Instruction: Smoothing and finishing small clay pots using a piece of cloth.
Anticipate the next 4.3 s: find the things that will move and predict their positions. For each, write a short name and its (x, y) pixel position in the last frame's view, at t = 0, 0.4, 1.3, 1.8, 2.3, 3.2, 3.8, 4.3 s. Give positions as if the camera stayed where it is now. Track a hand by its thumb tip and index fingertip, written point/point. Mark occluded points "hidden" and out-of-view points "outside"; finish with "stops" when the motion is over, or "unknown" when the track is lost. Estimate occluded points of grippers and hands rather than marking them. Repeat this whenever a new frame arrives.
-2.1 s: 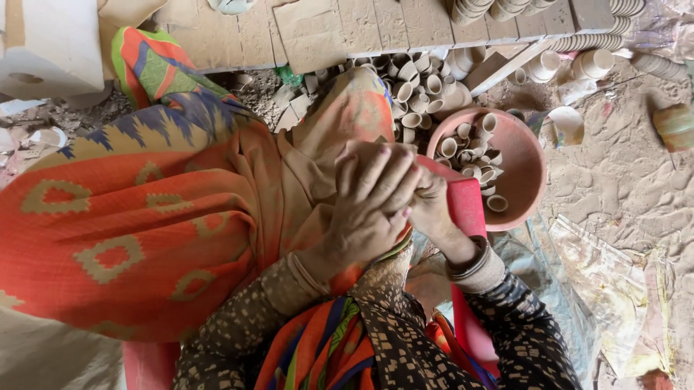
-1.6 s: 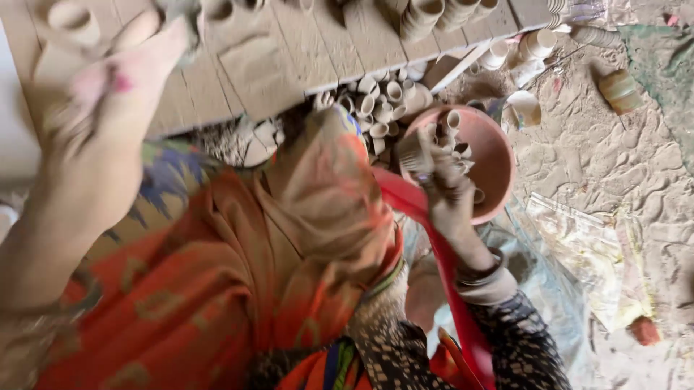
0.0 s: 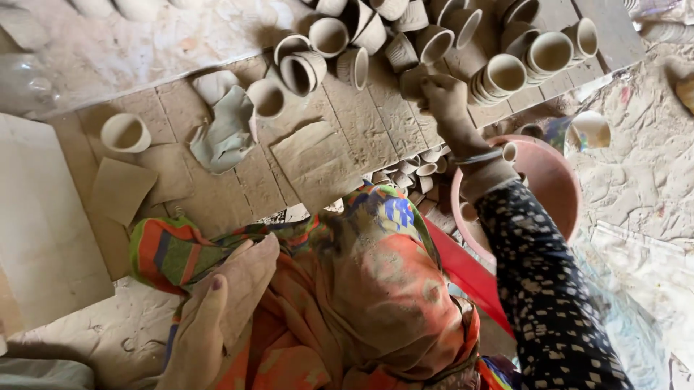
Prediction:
small ribbed clay cup: (416, 85) (406, 116) (491, 326) (485, 352) (485, 317) (479, 337) (474, 310) (462, 319)
pinkish-brown sanding cloth: (247, 271) (258, 278) (469, 289) (457, 319) (457, 374) outside outside (430, 363)
left hand: (216, 342)/(240, 313) (219, 290)/(242, 274) (452, 293)/(475, 257) (442, 329)/(465, 307) outside/(474, 327) outside/(466, 357) outside (466, 365)/(444, 327)
right hand: (424, 81)/(422, 78) (428, 130)/(411, 121) (479, 336)/(495, 349) (495, 356)/(528, 361) (512, 341)/(490, 298) (503, 364)/(478, 313) (468, 338)/(466, 327) (460, 343)/(457, 333)

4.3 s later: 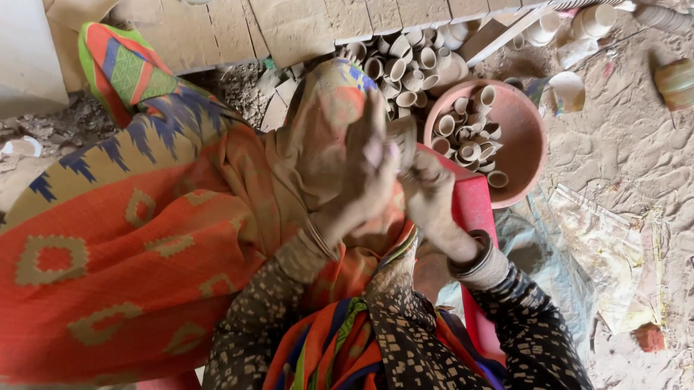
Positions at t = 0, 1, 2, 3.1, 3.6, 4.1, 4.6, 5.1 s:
small ribbed clay cup: (402, 143) (390, 146) (389, 141) (398, 142) (400, 141) (386, 147) (387, 146) (401, 143)
pinkish-brown sanding cloth: (363, 139) (312, 122) (340, 125) (357, 159) (350, 145) (314, 141) (313, 153) (356, 153)
left hand: (393, 147)/(379, 99) (318, 120)/(332, 87) (371, 145)/(368, 104) (410, 191)/(406, 156) (395, 174)/(390, 136) (335, 132)/(331, 96) (354, 173)/(337, 122) (370, 157)/(353, 112)

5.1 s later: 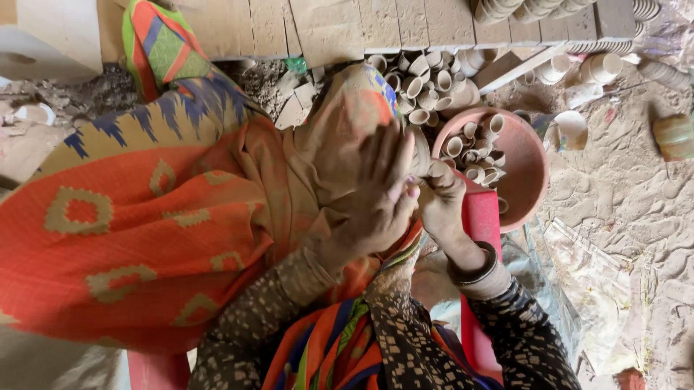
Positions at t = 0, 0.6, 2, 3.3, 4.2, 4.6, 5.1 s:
small ribbed clay cup: (418, 152) (403, 160) (392, 168) (392, 165) (406, 158) (377, 170) (371, 184)
pinkish-brown sanding cloth: (380, 152) (346, 152) hidden hidden (358, 167) (326, 162) (382, 157)
left hand: (393, 157)/(383, 112) (380, 178)/(378, 129) (384, 144)/(378, 104) (381, 154)/(372, 116) (383, 187)/(369, 128) (333, 122)/(336, 81) (409, 183)/(416, 143)
right hand: (409, 181)/(407, 173) (409, 188)/(411, 168) (400, 189)/(401, 183) (392, 189)/(392, 177) (415, 179)/(405, 166) (389, 194)/(385, 179) (401, 199)/(398, 179)

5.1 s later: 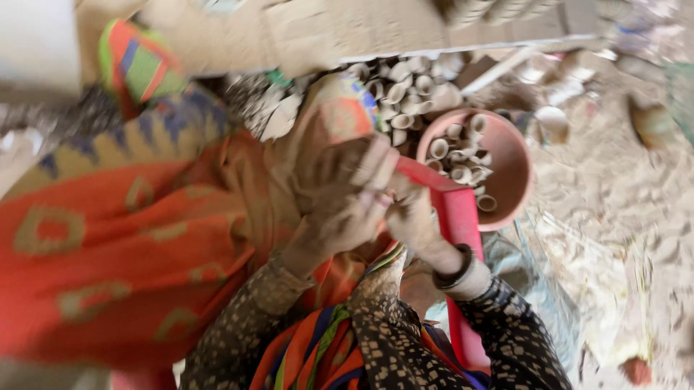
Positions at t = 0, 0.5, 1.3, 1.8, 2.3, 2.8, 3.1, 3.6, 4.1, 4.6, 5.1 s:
small ribbed clay cup: (341, 191) (337, 207) (352, 207) (329, 216) (328, 227) (324, 216) (356, 203) (335, 205) (367, 178) (348, 196) (349, 194)
pinkish-brown sanding cloth: (345, 165) hidden hidden (344, 192) (341, 188) (337, 184) (342, 173) (328, 172) (312, 170) (317, 168) (321, 166)
left hand: (375, 186)/(375, 147) (333, 173)/(332, 131) (342, 180)/(345, 142) (314, 173)/(336, 175) (319, 185)/(331, 152) (301, 181)/(332, 169) (353, 211)/(346, 166) (321, 178)/(336, 164) (350, 194)/(338, 149) (351, 191)/(347, 160) (355, 193)/(355, 146)
right hand: (376, 200)/(370, 181) (351, 216)/(341, 201) (345, 224)/(336, 197) (338, 238)/(326, 218) (331, 233)/(325, 218) (331, 242)/(320, 224) (349, 220)/(341, 201) (356, 219)/(347, 203) (370, 200)/(361, 184) (362, 211)/(352, 202) (375, 197)/(368, 188)

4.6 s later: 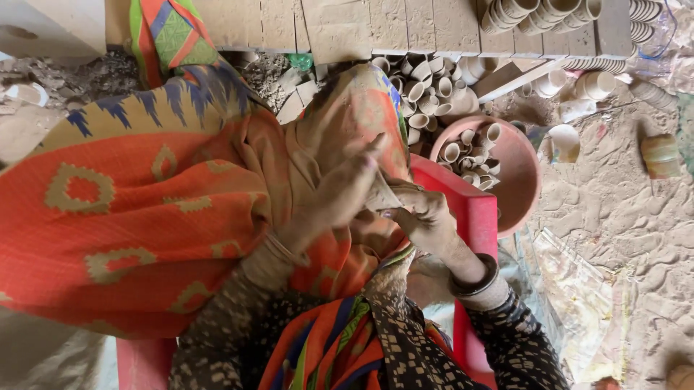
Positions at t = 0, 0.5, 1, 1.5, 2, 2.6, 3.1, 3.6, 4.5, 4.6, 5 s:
small ribbed clay cup: (382, 191) (383, 188) (384, 186) (400, 167) (405, 158) (409, 152) (419, 152) (405, 158) (389, 174) (388, 175) (399, 186)
pinkish-brown sanding cloth: (369, 156) (375, 154) (363, 158) (353, 160) (353, 149) (355, 155) (376, 165) (357, 145) (362, 169) (363, 164) (372, 161)
left hand: (386, 187)/(391, 154) (405, 188)/(413, 142) (374, 162)/(389, 137) (333, 152)/(355, 131) (332, 158)/(339, 120) (376, 191)/(371, 130) (414, 192)/(411, 157) (374, 154)/(377, 117) (343, 144)/(377, 134) (349, 145)/(383, 135) (357, 149)/(382, 137)
right hand: (391, 208)/(385, 198) (405, 198)/(402, 187) (396, 206)/(389, 193) (415, 189)/(414, 171) (435, 163)/(424, 148) (436, 161)/(426, 144) (429, 166)/(424, 155) (425, 172)/(421, 161) (393, 196)/(393, 177) (391, 198)/(407, 165) (386, 207)/(419, 160)

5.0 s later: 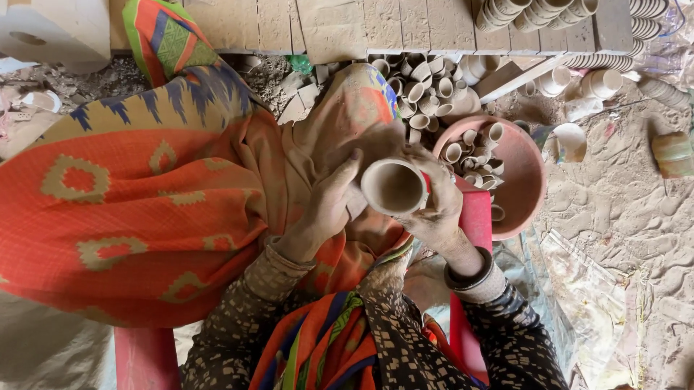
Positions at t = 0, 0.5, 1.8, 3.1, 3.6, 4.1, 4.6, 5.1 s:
small ribbed clay cup: (394, 186) (433, 188) hidden (387, 195) (382, 198) (376, 201) (371, 204) hidden
pinkish-brown sanding cloth: (367, 163) (242, 145) (367, 183) hidden hidden hidden hidden hidden
left hand: (352, 152)/(376, 139) (209, 189)/(205, 105) (417, 173)/(412, 140) (394, 154)/(405, 132) (430, 218)/(455, 201) (434, 231)/(453, 202) (386, 153)/(400, 138) (387, 194)/(394, 175)
right hand: (382, 208)/(411, 160) (396, 202)/(464, 163) (396, 174)/(410, 165) (394, 179)/(389, 177) (394, 187)/(393, 170) (365, 198)/(361, 186) (377, 195)/(380, 187) (384, 201)/(386, 189)

